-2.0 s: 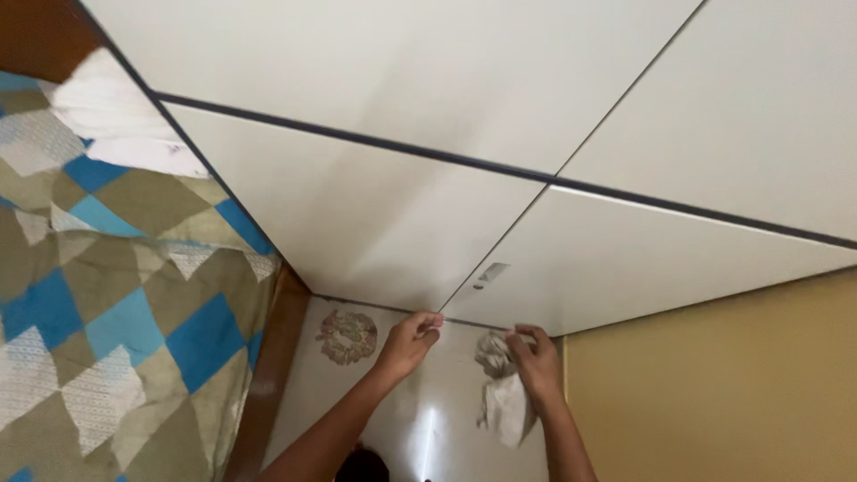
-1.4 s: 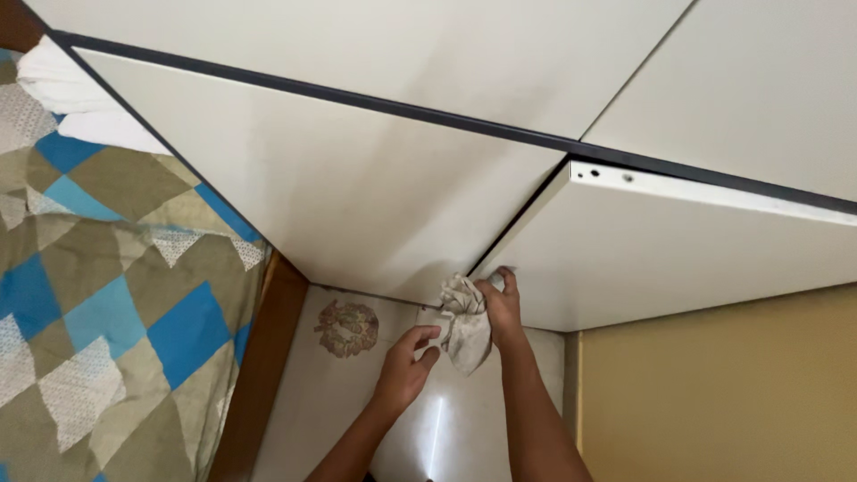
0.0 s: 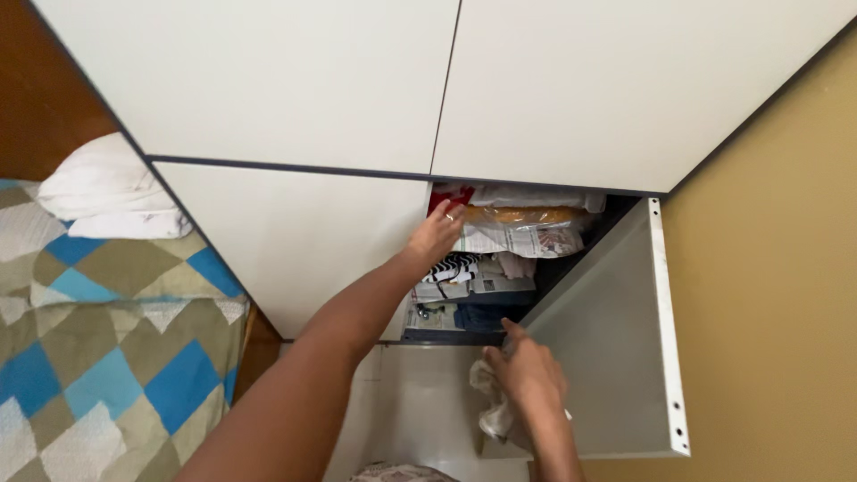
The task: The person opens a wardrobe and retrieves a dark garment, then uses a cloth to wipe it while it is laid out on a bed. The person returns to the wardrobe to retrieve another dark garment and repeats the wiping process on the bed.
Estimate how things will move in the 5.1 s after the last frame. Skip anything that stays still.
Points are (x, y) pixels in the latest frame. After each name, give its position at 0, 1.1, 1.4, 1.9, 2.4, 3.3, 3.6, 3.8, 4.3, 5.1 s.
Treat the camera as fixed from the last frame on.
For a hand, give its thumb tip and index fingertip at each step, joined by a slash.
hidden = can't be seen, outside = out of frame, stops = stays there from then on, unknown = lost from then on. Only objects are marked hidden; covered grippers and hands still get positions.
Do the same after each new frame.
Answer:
off-white wiping cloth: (491, 399) (318, 389) (248, 407) (273, 346) (297, 266) (321, 238) (328, 243) (329, 246) (329, 244) (308, 213)
white wardrobe door with lock: (609, 341) (499, 297) stops
plain white wardrobe door: (308, 241) (154, 254) (15, 317) (40, 329) (71, 334) stops
clear red-trimmed garment bag: hidden (134, 169) (134, 169) (134, 169) (134, 169) (228, 185) (238, 169) (245, 167) (245, 165) (223, 179)
left hand: (447, 243)/(460, 225) (222, 359)/(221, 336) (29, 419)/outside outside (250, 266)/(220, 247) (191, 195)/(196, 188) (193, 190)/(191, 185) (197, 191)/(192, 180) (197, 197)/(196, 177) (137, 181)/(151, 173)
right hand: (487, 349)/(511, 317) (315, 367)/(333, 332) (246, 373)/(255, 348) (274, 327)/(274, 311) (301, 260)/(299, 247) (310, 204)/(299, 171) (308, 202)/(292, 182) (306, 201)/(290, 182) (308, 202)/(291, 186) (307, 170)/(295, 156)

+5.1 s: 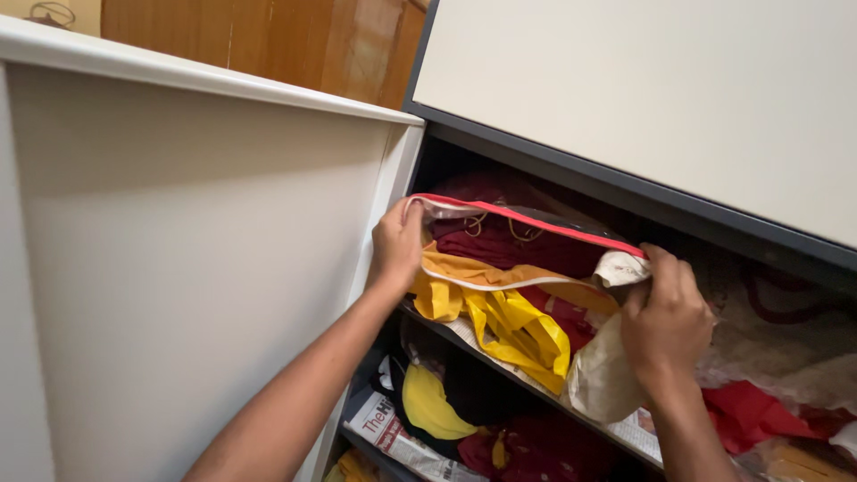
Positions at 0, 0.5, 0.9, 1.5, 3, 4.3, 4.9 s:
off-white wiping cloth: (605, 355) (575, 386) (548, 253) outside outside outside outside
clear red-trimmed garment bag: (516, 244) (532, 223) (531, 196) (694, 286) stops
floral shopping bag with maroon lettering: (777, 335) (777, 335) (777, 335) (777, 335) (783, 353) (807, 359) (823, 360)
left hand: (419, 206)/(431, 212) (493, 226)/(513, 201) (505, 200)/(521, 183) (538, 287)/(538, 262) (742, 386)/(778, 376) (741, 392)/(741, 329) (737, 389)/(750, 335)
right hand: (649, 281)/(647, 249) (566, 301)/(609, 244) (573, 254)/(584, 222) (753, 443)/(778, 443) outside/(826, 441) outside/(820, 467) outside/(821, 470)

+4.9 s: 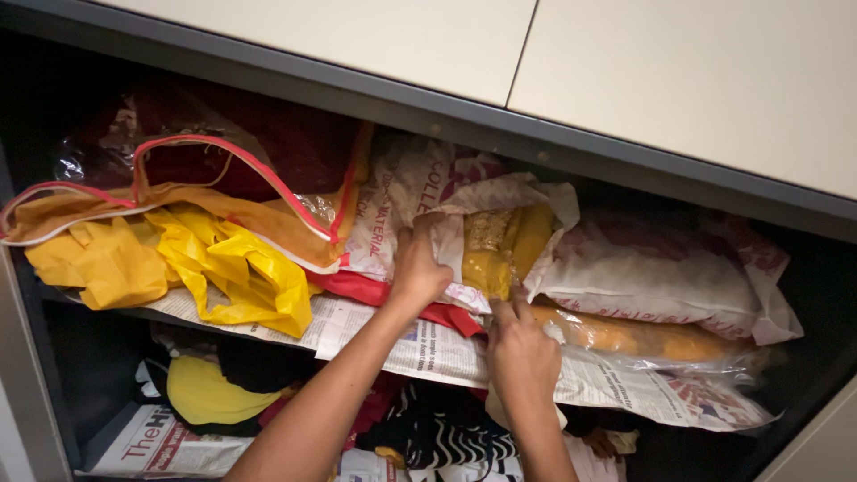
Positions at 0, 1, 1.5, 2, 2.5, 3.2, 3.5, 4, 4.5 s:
off-white wiping cloth: (497, 406) (682, 407) (640, 383) (690, 457) (683, 475) (657, 470) (670, 417) (657, 337) (528, 359)
white plastic bag with pink print: (667, 274) (649, 287) (674, 282) (642, 296) (642, 301) (673, 304) (655, 289) (645, 271) (628, 271)
left hand: (439, 266)/(435, 214) (550, 260)/(556, 238) (724, 303)/(706, 257) (660, 320)/(680, 313) (644, 314)/(669, 287) (634, 263)/(638, 243) (578, 289)/(597, 261) (536, 251)/(549, 239) (464, 294)/(471, 257)
right hand: (497, 320)/(497, 306) (721, 321)/(769, 327) (668, 370)/(663, 342) (716, 364)/(722, 354) (714, 403)/(719, 383) (663, 390)/(703, 345) (666, 332)/(675, 272) (671, 301)/(674, 262) (515, 273)/(521, 228)

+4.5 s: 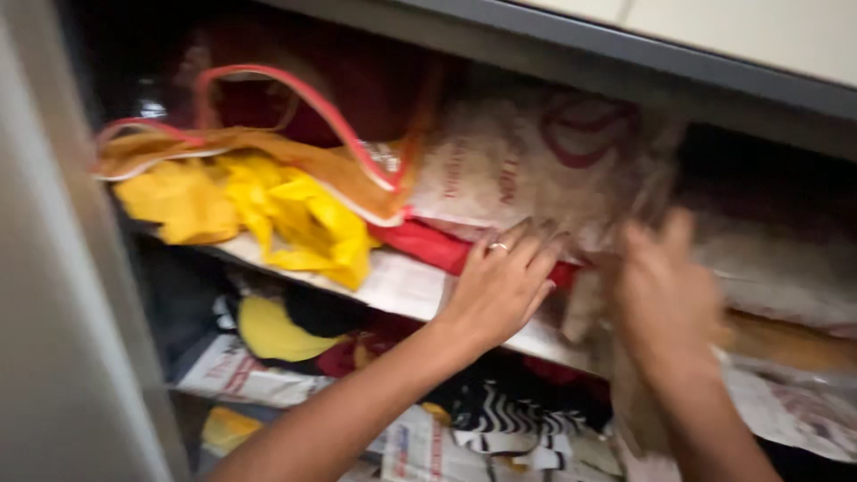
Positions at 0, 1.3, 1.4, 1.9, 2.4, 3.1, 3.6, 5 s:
off-white wiping cloth: (609, 361) (597, 410) (597, 413) (588, 408) (564, 385) (380, 323) (402, 241) outside
clear red-trimmed garment bag: (288, 127) (288, 127) (288, 127) (288, 127) (288, 127) (305, 129) (294, 119) (376, 197)
bright yellow plastic bag: (297, 217) (297, 217) (297, 217) (297, 217) (297, 217) (264, 216) (324, 197) (345, 212)
red fabric bag: (442, 249) (441, 252) (442, 253) (430, 254) (504, 255) stops
left hand: (540, 279)/(554, 238) (536, 300)/(544, 283) (523, 314)/(530, 301) (515, 314)/(524, 274) (458, 265)/(457, 247) (169, 229)/(155, 203) (178, 221)/(193, 197) outside/(322, 447)
right hand: (605, 262)/(620, 210) (567, 314)/(568, 293) (563, 319)/(561, 304) (551, 317)/(550, 303) (508, 296)/(507, 232) (297, 255)/(283, 193) (354, 150)/(356, 137) outside

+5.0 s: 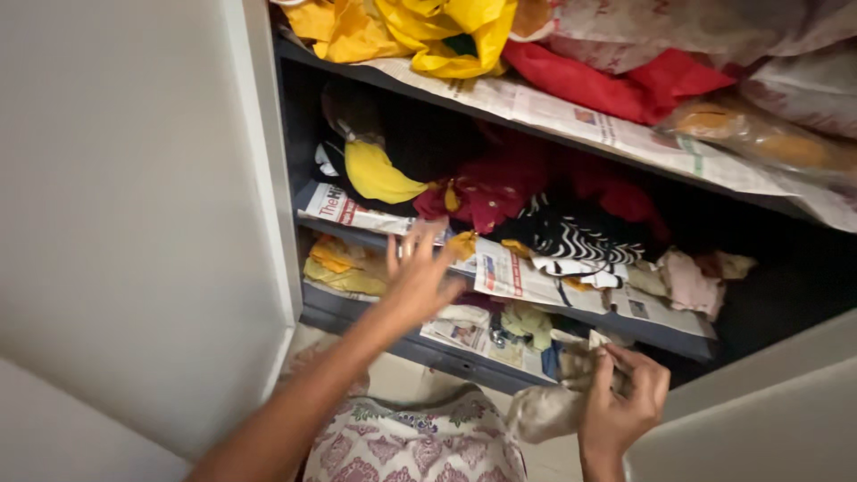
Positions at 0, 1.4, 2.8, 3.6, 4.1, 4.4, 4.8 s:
off-white wiping cloth: (562, 395) (545, 323) (444, 286) (404, 262) (391, 254) (392, 253) (382, 260)
maroon garment with yellow tassels: (489, 187) (489, 187) (483, 204) (480, 212) (485, 207) stops
yellow and dark garment: (379, 174) (379, 174) (379, 174) (379, 174) (379, 174) (379, 174) (397, 198)
left hand: (460, 289)/(457, 263) (577, 302)/(581, 276) (462, 252)/(466, 226) (407, 220)/(404, 195) (382, 213)/(364, 187) (381, 217)/(362, 189) (369, 228)/(361, 197)
right hand: (603, 355)/(611, 353) (637, 224)/(656, 205) (508, 220)/(528, 166) (484, 153)/(489, 134) (422, 198)/(429, 164) (400, 181)/(433, 157) (463, 151)/(483, 135)

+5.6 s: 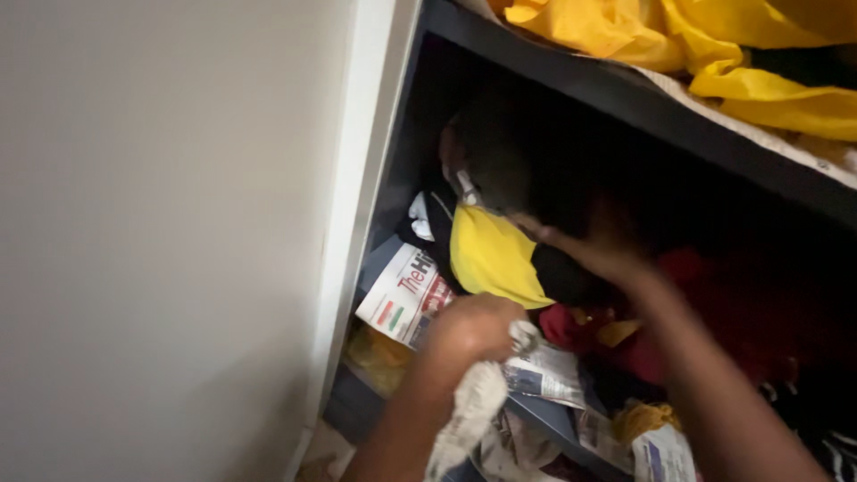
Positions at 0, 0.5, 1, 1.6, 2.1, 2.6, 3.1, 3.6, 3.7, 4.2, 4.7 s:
off-white wiping cloth: (475, 399) (439, 372) (399, 345) (446, 328) (431, 330) (453, 322) (566, 418) outside outside outside (481, 250)
yellow and dark garment: (495, 254) (477, 234) (561, 256) (562, 256) (541, 261) (542, 264) (536, 247) (536, 247) (536, 247) (536, 247) (541, 199)
newspaper sheet with red masthead: (415, 301) (415, 301) (415, 301) (415, 301) (415, 301) (415, 301) (415, 301) (477, 306) (483, 314) (477, 316) (474, 312)
left hand: (500, 351)/(512, 332) (442, 288)/(440, 280) (490, 240)/(451, 247) (459, 255)/(454, 261) (489, 247)/(464, 253) (473, 250)/(460, 257) (568, 355)/(556, 336) (445, 324)/(461, 319) (444, 318)/(462, 309) (421, 331)/(442, 304) (450, 263)/(445, 253)
right hand: (546, 234)/(596, 192) (472, 251)/(477, 195) (552, 231)/(552, 200) (563, 232)/(554, 202) (542, 253)/(526, 221) (532, 262)/(521, 222) (573, 412)/(630, 362) outside outside outside/(759, 450) (515, 252)/(490, 217)

